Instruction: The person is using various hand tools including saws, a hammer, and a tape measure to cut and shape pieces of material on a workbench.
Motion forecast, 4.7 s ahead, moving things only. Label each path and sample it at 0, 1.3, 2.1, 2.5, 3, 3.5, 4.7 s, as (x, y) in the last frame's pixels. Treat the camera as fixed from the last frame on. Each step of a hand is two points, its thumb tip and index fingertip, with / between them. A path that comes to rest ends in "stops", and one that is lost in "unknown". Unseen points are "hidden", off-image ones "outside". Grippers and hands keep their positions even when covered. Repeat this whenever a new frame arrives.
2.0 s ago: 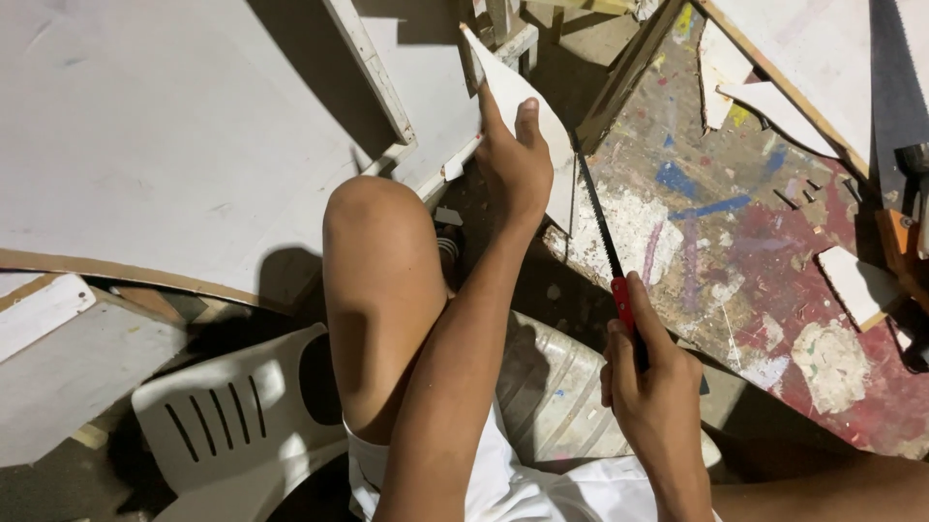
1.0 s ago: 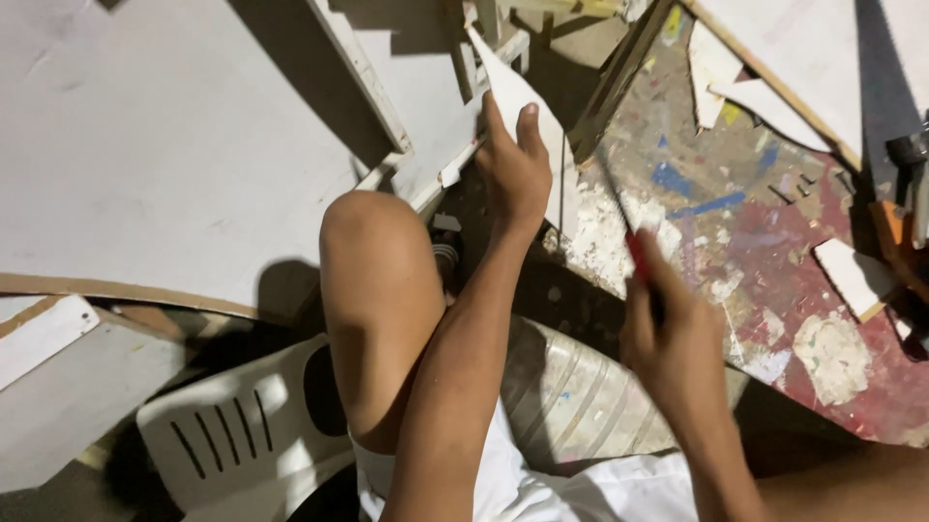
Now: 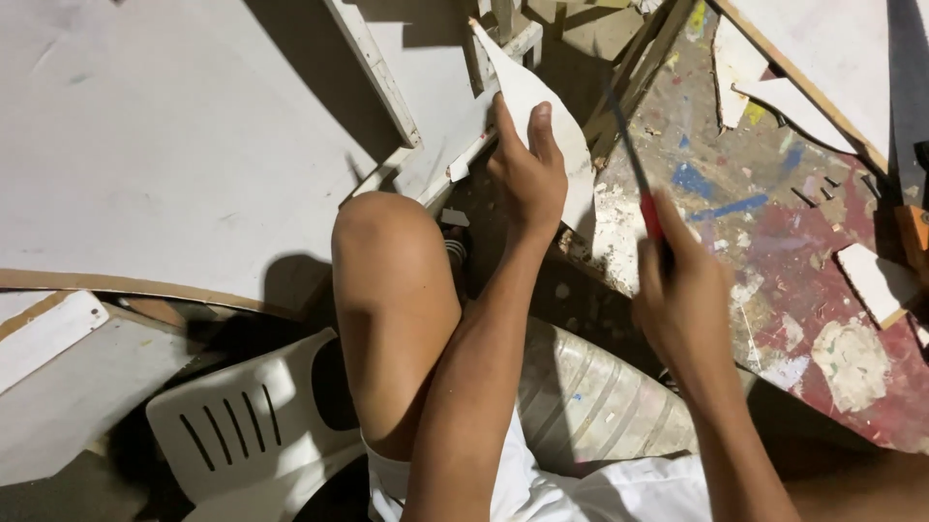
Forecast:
white leaf-shaped board piece: (549, 128) (552, 124) (556, 129) (571, 124) (592, 129) (620, 159) (836, 292)
narrow red-handled saw: (642, 183) (671, 261) (656, 194) (638, 207) (694, 274) (644, 276) (776, 232)
left hand: (543, 114)/(498, 95) (551, 113)/(503, 93) (553, 109)/(502, 90) (575, 126)/(528, 89) (591, 112)/(552, 90) (623, 128)/(635, 162) (740, 307)/(755, 278)
right hand: (650, 242)/(656, 186) (677, 338)/(687, 272) (657, 259)/(664, 209) (636, 288)/(646, 230) (688, 358)/(715, 303) (674, 411)/(683, 365) outside/(829, 252)

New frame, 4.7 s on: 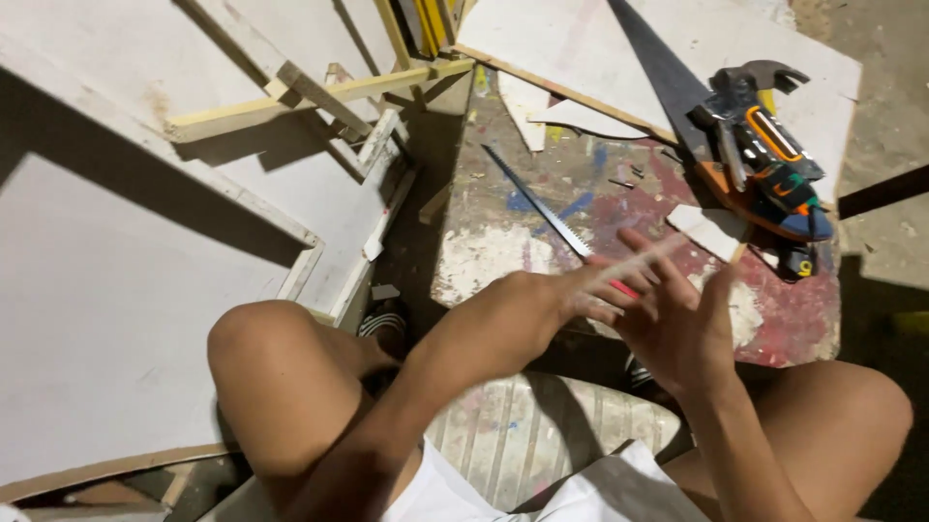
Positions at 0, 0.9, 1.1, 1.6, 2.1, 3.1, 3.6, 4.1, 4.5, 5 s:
white leaf-shaped board piece: (627, 267) (537, 159) (529, 161) (517, 174) (517, 184) (519, 230) (506, 274) (513, 279) (517, 275) (541, 236)
metal staple gun with orange trim: (758, 138) (758, 138) (758, 138) (758, 138) (758, 138) (758, 138) (758, 138) (758, 138) (734, 128) (737, 114)
left hand: (562, 306)/(574, 275) (499, 153)/(508, 163) (492, 158)/(488, 150) (472, 154)/(474, 142) (476, 156)/(479, 148) (501, 185)/(505, 190) (501, 222)/(503, 214) (499, 237)/(501, 232) (503, 236)/(499, 229) (541, 196)/(534, 203)
right hand: (748, 278)/(628, 232) (608, 281)/(588, 255) (582, 288)/(569, 269) (561, 305)/(551, 279) (538, 323)/(526, 296) (528, 323)/(510, 317) (526, 322)/(508, 316) (630, 233)/(636, 237) (710, 158)/(748, 135) (718, 127)/(765, 125)

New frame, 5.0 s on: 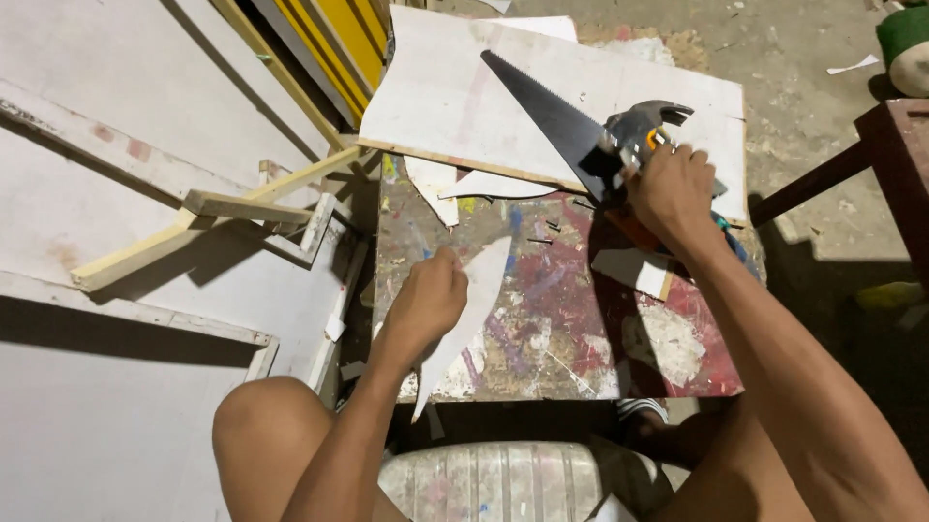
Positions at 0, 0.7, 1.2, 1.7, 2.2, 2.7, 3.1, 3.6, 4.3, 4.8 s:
white leaf-shaped board piece: (467, 312) (474, 331) (466, 336) (470, 338) (472, 340) (471, 341) stops
metal staple gun with orange trim: (646, 148) (743, 288) (895, 364) (901, 351) (852, 356) (854, 358) (863, 351) (786, 343) (888, 316) (797, 316)
left hand: (458, 275)/(457, 279) (462, 285)/(459, 297) (446, 297)/(450, 303) (459, 300)/(449, 299) stops
right hand: (623, 170)/(665, 162) (729, 337)/(733, 317) (846, 375)/(895, 366) (903, 358)/(840, 352) (832, 360)/(834, 362) (830, 350)/(837, 347) (836, 326)/(819, 342) (776, 360)/(766, 376) (866, 290)/(845, 293) (790, 315)/(768, 331)

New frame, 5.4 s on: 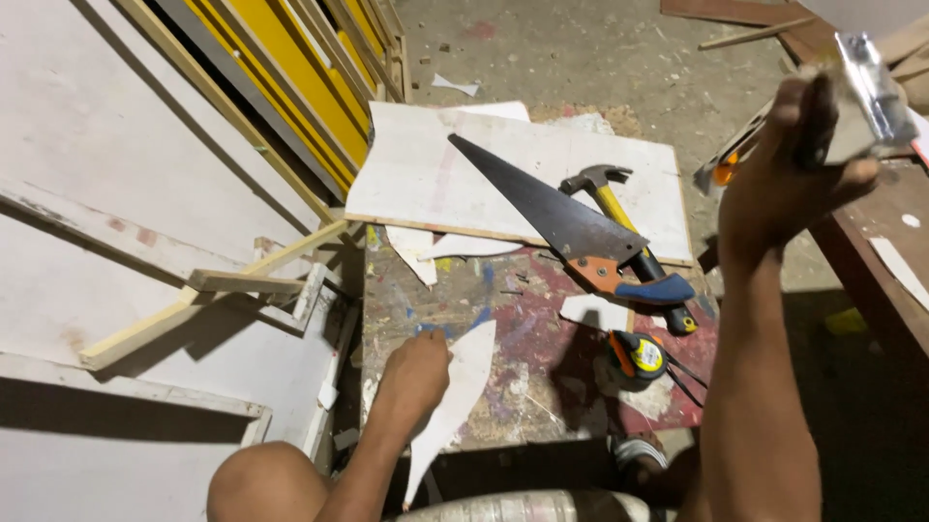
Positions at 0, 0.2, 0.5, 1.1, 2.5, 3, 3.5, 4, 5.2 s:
metal staple gun with orange trim: (820, 116) (743, 153) (648, 297) (634, 314) (771, 137) (612, 333) (608, 315) (617, 323) (805, 119)
left hand: (440, 353)/(439, 347) (445, 355)/(438, 352) (444, 355)/(439, 353) (431, 352)/(433, 366) (447, 358)/(443, 378) (443, 360)/(445, 378) (442, 358)/(437, 371) (442, 359)/(438, 371) (451, 364)/(444, 380)
right hand: (798, 103)/(843, 139) (735, 137)/(751, 151) (624, 303)/(633, 336) (620, 312)/(633, 358) (752, 107)/(792, 118) (617, 315)/(598, 321) (616, 336)/(641, 341) (616, 332)/(629, 329) (745, 115)/(785, 162)

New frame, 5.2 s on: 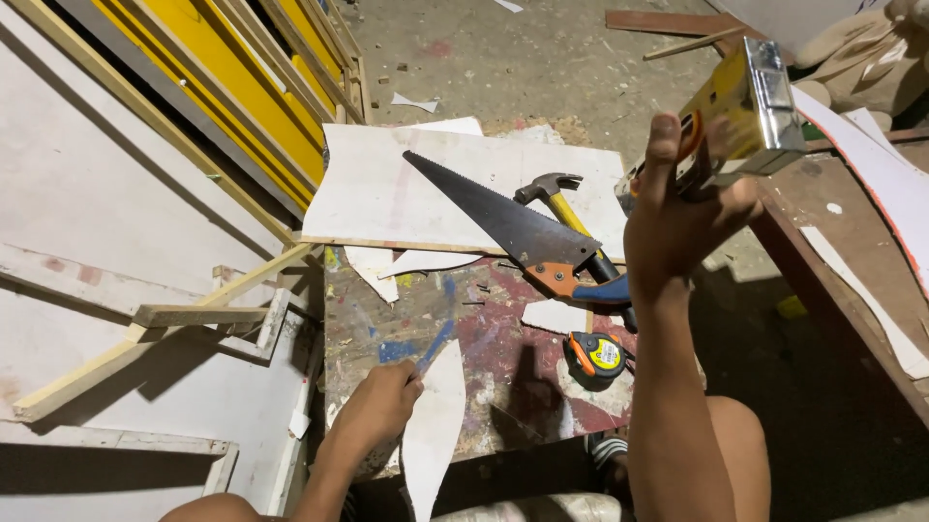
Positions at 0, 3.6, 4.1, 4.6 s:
white leaf-shaped board piece: (436, 421) (443, 395) (512, 282) (523, 349)
metal staple gun with orange trim: (718, 128) hidden hidden outside
left hand: (418, 381)/(412, 398) (428, 355)/(436, 358) (569, 356)/(587, 377) (494, 369)/(527, 340)

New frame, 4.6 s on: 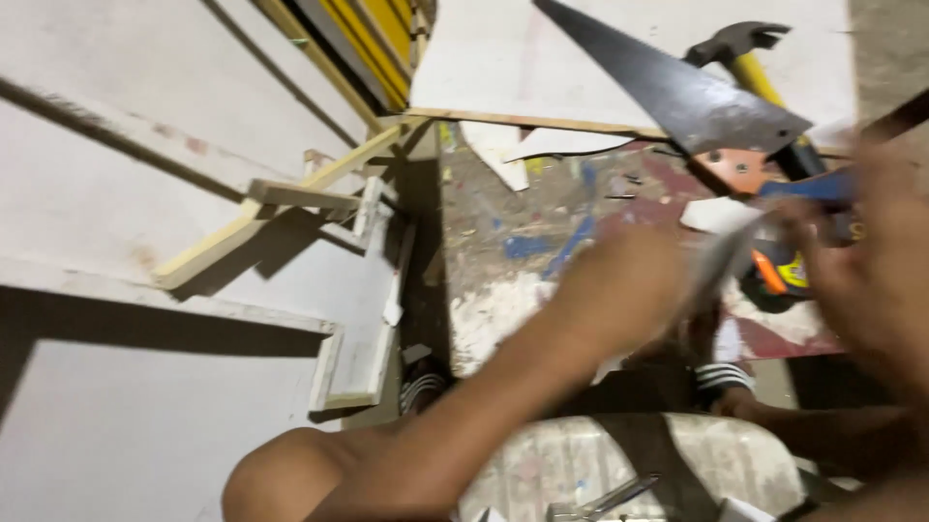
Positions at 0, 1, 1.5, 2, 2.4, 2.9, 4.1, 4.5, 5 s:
white leaf-shaped board piece: (718, 264) (546, 287) (550, 280) (547, 275) (559, 266) (572, 255) (660, 242) (611, 255) (448, 147)
large hand saw with orange and blue handle: (685, 101) (685, 101) (685, 101) (685, 101) (709, 102) (696, 114) outside outside outside
left hand: (675, 285)/(721, 252) (511, 242)/(517, 254) (513, 243)/(516, 258) (507, 239)/(518, 254) (514, 233)/(524, 245) (547, 236)/(527, 229) (615, 197)/(620, 196) (614, 202)/(617, 224) (431, 107)/(380, 96)

